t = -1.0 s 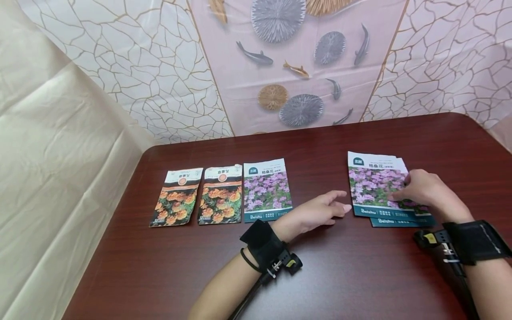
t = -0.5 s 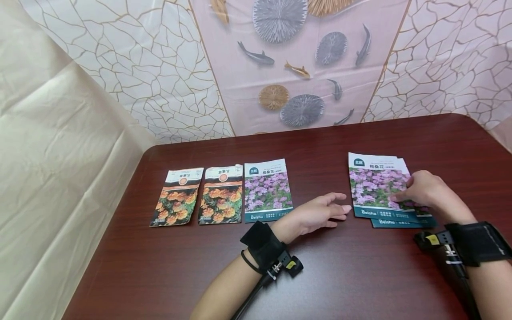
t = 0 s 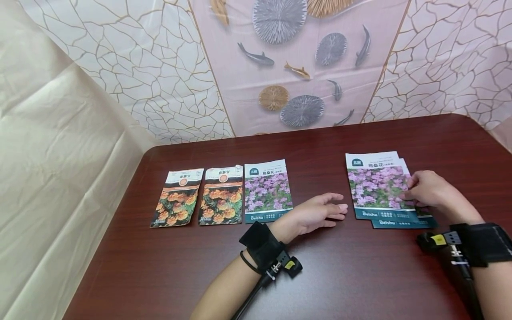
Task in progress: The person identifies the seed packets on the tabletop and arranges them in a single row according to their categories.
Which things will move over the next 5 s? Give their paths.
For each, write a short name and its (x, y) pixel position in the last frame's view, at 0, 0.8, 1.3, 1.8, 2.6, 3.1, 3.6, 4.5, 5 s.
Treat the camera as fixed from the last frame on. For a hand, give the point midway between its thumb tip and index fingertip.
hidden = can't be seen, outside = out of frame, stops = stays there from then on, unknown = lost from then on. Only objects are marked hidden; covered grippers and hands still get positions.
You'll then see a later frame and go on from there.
purple flower seed packet: (379, 186) (375, 173) (357, 172) (342, 173) (329, 175) (326, 184) (323, 188) (318, 187) (318, 187)
left hand: (348, 202) (343, 195) (334, 185) (322, 184) (309, 179) (309, 173) (331, 207) unknown
right hand: (407, 194) (405, 178) (389, 178) (372, 178) (357, 182) (354, 189) (351, 194) (341, 204) (336, 214)

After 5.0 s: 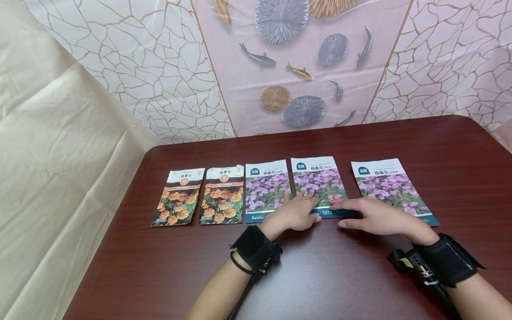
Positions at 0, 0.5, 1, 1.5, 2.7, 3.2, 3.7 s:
purple flower seed packet: (391, 193) (391, 193) (391, 193) (390, 193) (383, 186) (376, 184) hidden
right hand: (337, 214) (346, 204) (374, 198) (395, 199) (392, 199) (388, 198) unknown

